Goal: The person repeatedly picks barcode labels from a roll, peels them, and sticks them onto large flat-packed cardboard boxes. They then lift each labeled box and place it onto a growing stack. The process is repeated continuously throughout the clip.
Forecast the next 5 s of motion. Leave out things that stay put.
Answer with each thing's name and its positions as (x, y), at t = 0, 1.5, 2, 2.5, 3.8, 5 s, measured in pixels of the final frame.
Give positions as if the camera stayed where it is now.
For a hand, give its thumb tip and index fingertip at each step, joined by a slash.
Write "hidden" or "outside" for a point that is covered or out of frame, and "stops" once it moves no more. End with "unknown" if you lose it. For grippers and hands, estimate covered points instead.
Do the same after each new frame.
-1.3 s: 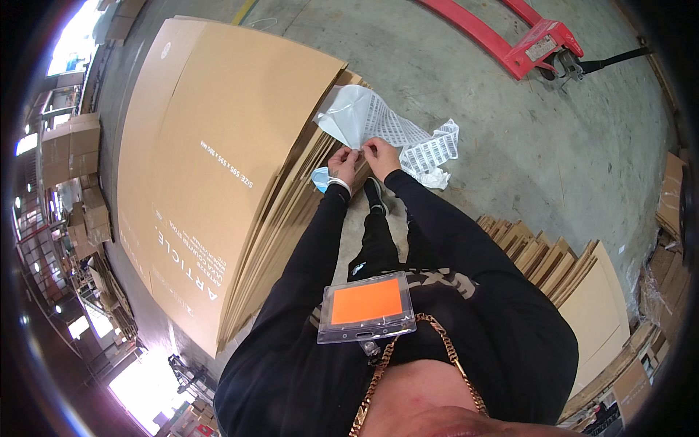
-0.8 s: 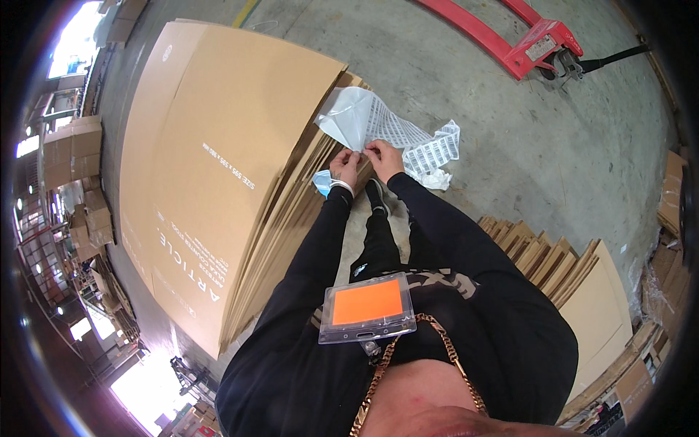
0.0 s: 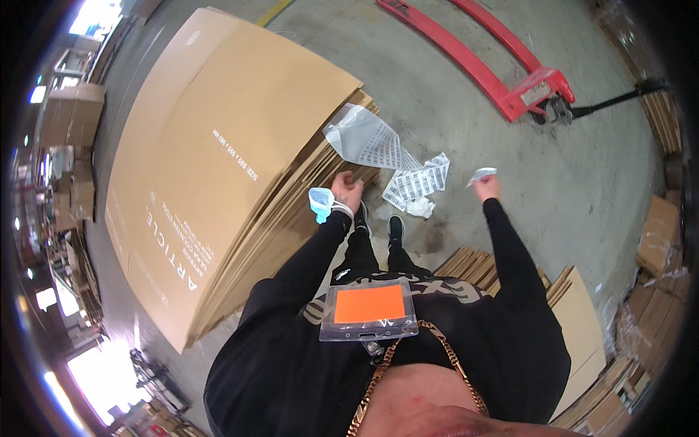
white barcode label: (482, 175) (146, 342) (142, 302) (141, 216) (144, 203) (147, 205)
left hand: (361, 180)/(350, 171) (146, 328)/(147, 328) (147, 309)/(148, 308) (157, 237)/(158, 229) (158, 222)/(161, 214) (157, 219)/(160, 213)
right hand: (474, 180)/(481, 178) (175, 282)/(183, 282) (160, 266)/(163, 266) (147, 191)/(152, 186) (152, 189)/(152, 182) (151, 201)/(145, 193)

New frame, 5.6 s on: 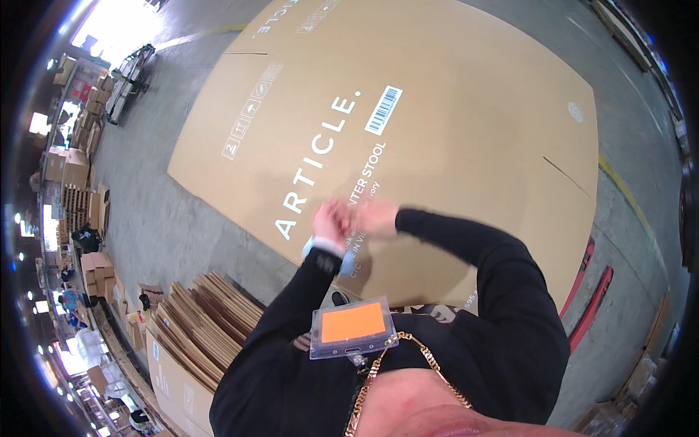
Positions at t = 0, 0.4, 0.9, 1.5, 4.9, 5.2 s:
large flat cardboard box: (399, 142) (399, 142) (407, 162) (421, 166) hidden (428, 122)
left hand: (335, 195)/(344, 195) (319, 260)/(321, 260) (329, 237)/(325, 236) (323, 228)/(321, 233) unknown
right hand: (356, 220)/(348, 212) (344, 297)/(341, 305) (467, 338)/(463, 333) (462, 307)/(455, 306) unknown

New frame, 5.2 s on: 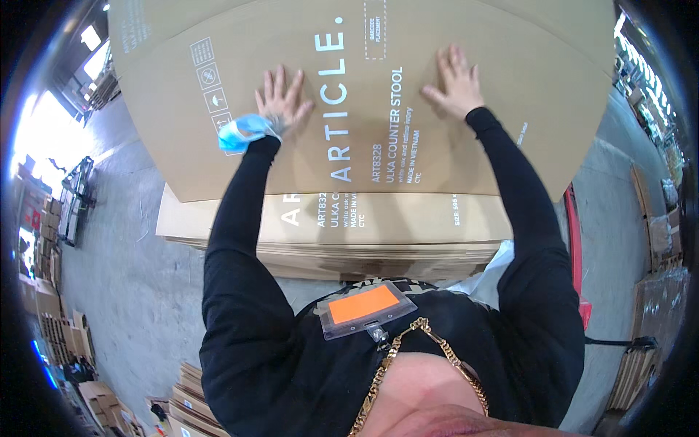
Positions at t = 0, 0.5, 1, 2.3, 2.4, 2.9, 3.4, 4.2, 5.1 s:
large flat cardboard box: (366, 87) (367, 113) (352, 120) (377, 130) stops
white barcode label: hidden hidden hidden hidden hidden hidden hidden (564, 307) (449, 184)
long strip of barcode labels: (494, 265) (494, 265) (494, 265) (494, 265) (494, 265) (481, 267) (498, 264) (535, 252) (535, 252)
left hand: (314, 102)/(303, 70) (310, 211)/(312, 163) (300, 186)/(294, 162) (487, 288)/(482, 290) (497, 283)/(493, 283) (504, 262)/(500, 266) (503, 267)/(500, 271) (535, 297)/(535, 285) (417, 175)/(408, 173)
right hand: (423, 88)/(439, 47) (407, 223)/(394, 169) (409, 191)/(388, 167) (512, 301)/(513, 299) (515, 295)/(516, 295) (510, 272)/(510, 272) (511, 273)/(512, 273) (560, 312)/(556, 315) (490, 189)/(481, 192)

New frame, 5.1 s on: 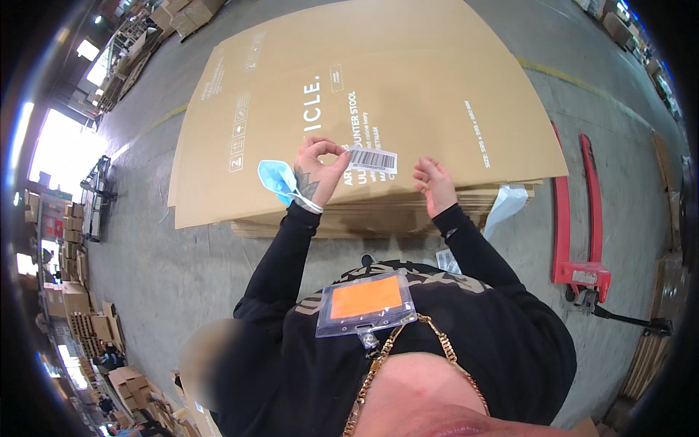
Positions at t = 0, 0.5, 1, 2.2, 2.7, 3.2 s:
white barcode label: (372, 160) (331, 134) (337, 83) (335, 83) (336, 77) (335, 87)
left hand: (346, 156)/(341, 155) (301, 137)/(298, 136) (325, 106)/(335, 99) (331, 99)/(336, 97) stops
right hand: (425, 158)/(422, 160) (363, 131)/(363, 134) (337, 68)/(341, 68) (333, 70)/(334, 68) (330, 59)/(333, 52) (330, 87)/(323, 70)

